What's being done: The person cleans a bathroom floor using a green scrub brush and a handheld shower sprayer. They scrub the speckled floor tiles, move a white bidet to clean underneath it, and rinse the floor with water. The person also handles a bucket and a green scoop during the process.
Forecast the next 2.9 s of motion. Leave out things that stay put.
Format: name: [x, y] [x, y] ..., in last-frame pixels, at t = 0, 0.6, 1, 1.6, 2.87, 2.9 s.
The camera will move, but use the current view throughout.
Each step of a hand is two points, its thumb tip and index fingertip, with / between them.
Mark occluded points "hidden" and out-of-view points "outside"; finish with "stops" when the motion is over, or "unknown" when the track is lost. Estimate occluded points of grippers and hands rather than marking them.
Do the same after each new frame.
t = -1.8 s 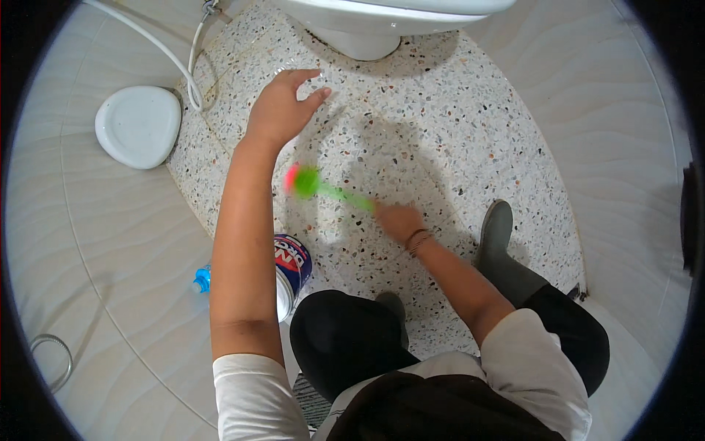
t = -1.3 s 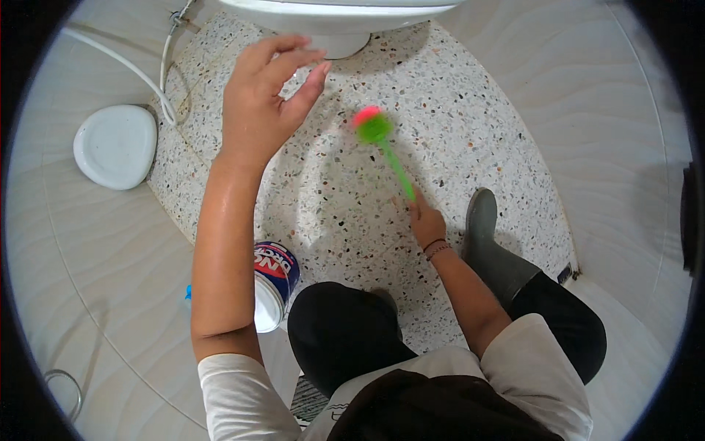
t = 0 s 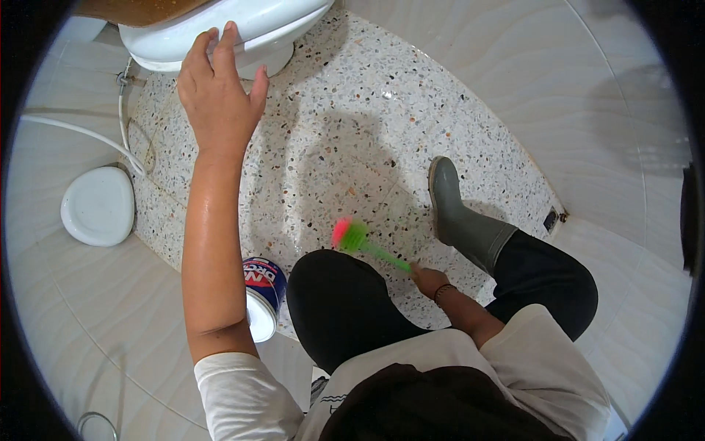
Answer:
green and pink scrub brush: [366, 245] [371, 108] [456, 97] [614, 262] [565, 376] [546, 385]
left hand: [259, 66]/[235, 23] [263, 61]/[235, 21] [288, 78]/[257, 30] outside/[64, 325] unknown
right hand: [413, 273]/[417, 262] [408, 152]/[409, 144] [473, 116]/[474, 117] [602, 309]/[592, 320] [528, 424]/[507, 424] [505, 433]/[484, 432]

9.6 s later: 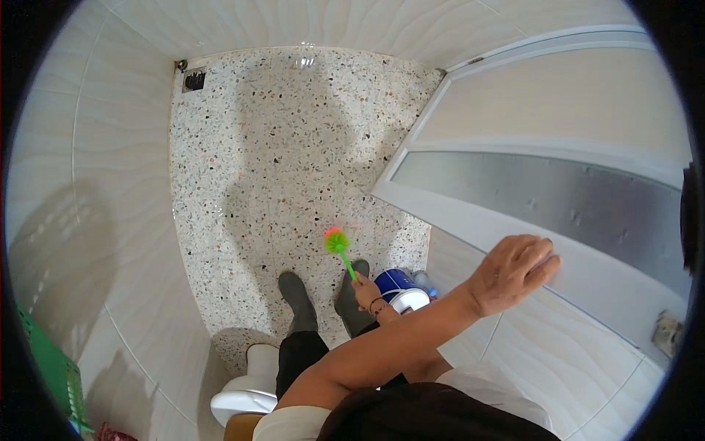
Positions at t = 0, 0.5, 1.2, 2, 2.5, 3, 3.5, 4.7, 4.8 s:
green and pink scrub brush: [343, 252] [386, 217] [432, 128] [413, 97] [358, 178] [263, 219] [194, 247] [238, 260] [237, 224]
white door with frosted panel: [551, 154] [502, 170] stops
left hand: [538, 272]/[556, 257] [453, 278]/[462, 245] [271, 271]/[263, 262] [274, 232]/[267, 219] [290, 258]/[276, 247] [271, 295]/[248, 289] [238, 313]/[220, 311] [233, 290]/[215, 286] [234, 290]/[217, 284]
right hand: [356, 279]/[361, 270] [393, 266]/[398, 253] [423, 159]/[433, 150] [403, 127]/[411, 120] [383, 219]/[385, 205] [314, 223]/[298, 212] [232, 231]/[219, 226] [280, 250]/[267, 243] [282, 224]/[272, 215]

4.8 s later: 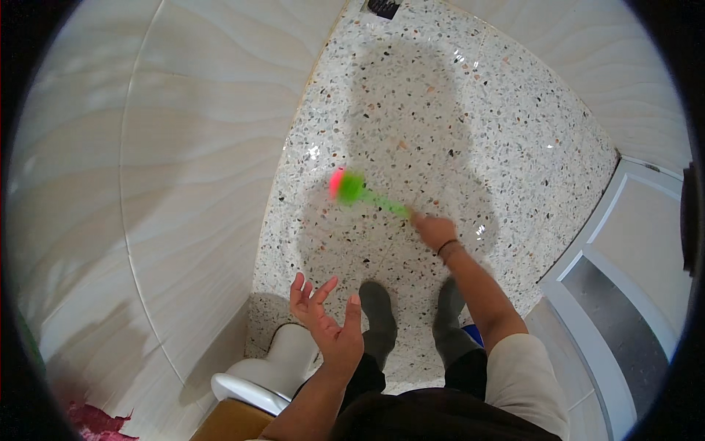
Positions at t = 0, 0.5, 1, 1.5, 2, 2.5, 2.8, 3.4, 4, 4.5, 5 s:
green and pink scrub brush: [365, 194] [421, 159] [478, 158] [500, 156] [512, 187] [531, 220] [479, 286] [483, 266] [527, 237] [578, 247] [611, 174]
left hand: [353, 300]/[334, 281] [366, 294]/[344, 275] [389, 298]/[368, 277] [437, 288]/[422, 261] [472, 277]/[472, 248] [486, 292]/[495, 269] [478, 310]/[488, 289] [465, 310]/[470, 290] [471, 358]/[478, 338] [503, 232]/[493, 194] [524, 158]/[524, 130]
right hand: [418, 225]/[412, 207] [458, 213]/[455, 194] [485, 227]/[487, 208] [513, 212]/[516, 196] [525, 239]/[527, 224] [529, 270]/[533, 257] [492, 328]/[494, 315] [491, 314]/[496, 300] [514, 295]/[518, 283] [562, 291]/[568, 280] [592, 190]/[597, 186]

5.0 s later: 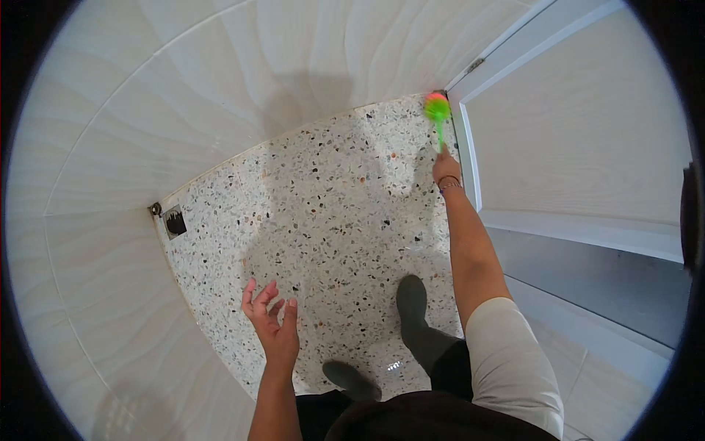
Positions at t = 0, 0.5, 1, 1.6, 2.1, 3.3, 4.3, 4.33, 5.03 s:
green and pink scrub brush: [439, 119] [327, 156] [400, 211] [228, 199] [318, 174] [298, 279] [271, 232] [267, 246] [203, 314]
left hand: [291, 302]/[272, 285] [290, 247]/[270, 229] [258, 244]/[235, 231] [185, 289]/[165, 289] [193, 285]/[182, 276] [232, 265]/[222, 257] [257, 252]/[233, 242] [250, 255]/[226, 245] [154, 362]/[142, 362]
right hand: [436, 157]/[439, 145] [370, 187]/[369, 174] [393, 260]/[401, 244] [261, 235]/[253, 214] [326, 226]/[329, 210] [325, 323]/[325, 307] [314, 274]/[316, 262] [307, 280]/[310, 268] [240, 303]/[226, 296]

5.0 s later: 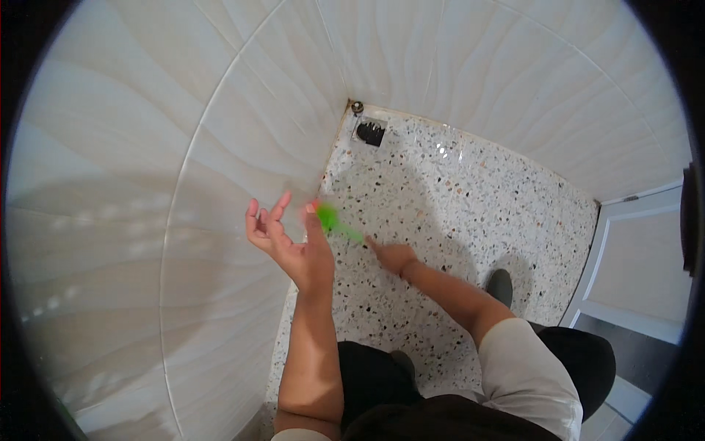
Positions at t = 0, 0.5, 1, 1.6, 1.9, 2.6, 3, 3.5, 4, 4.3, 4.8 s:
green and pink scrub brush: [334, 223] [375, 109] [373, 140] [428, 130] [451, 143] [383, 142] [388, 125] [448, 175] [378, 128] [355, 211] [355, 174]
small round metal drain cover: [357, 107] [357, 107] [357, 107] [357, 107] [357, 107] [357, 107] [357, 107] [357, 107] [353, 140] [350, 162] [389, 111]
left hand: [311, 208]/[293, 195] [362, 194]/[348, 177] [378, 186]/[362, 170] [379, 186]/[363, 163] [378, 186]/[363, 166] [380, 188]/[366, 167] [395, 186]/[380, 166] [344, 183]/[323, 167] [349, 184]/[326, 169] [348, 183]/[331, 170] [359, 182]/[343, 168]
right hand: [385, 244]/[373, 227] [395, 130]/[393, 122] [407, 178]/[399, 165] [459, 163]/[456, 150] [476, 184]/[475, 169] [420, 172]/[411, 158] [419, 153]/[415, 141] [469, 223]/[468, 206] [411, 163]/[404, 149] [400, 223]/[387, 211] [400, 195]/[392, 181]

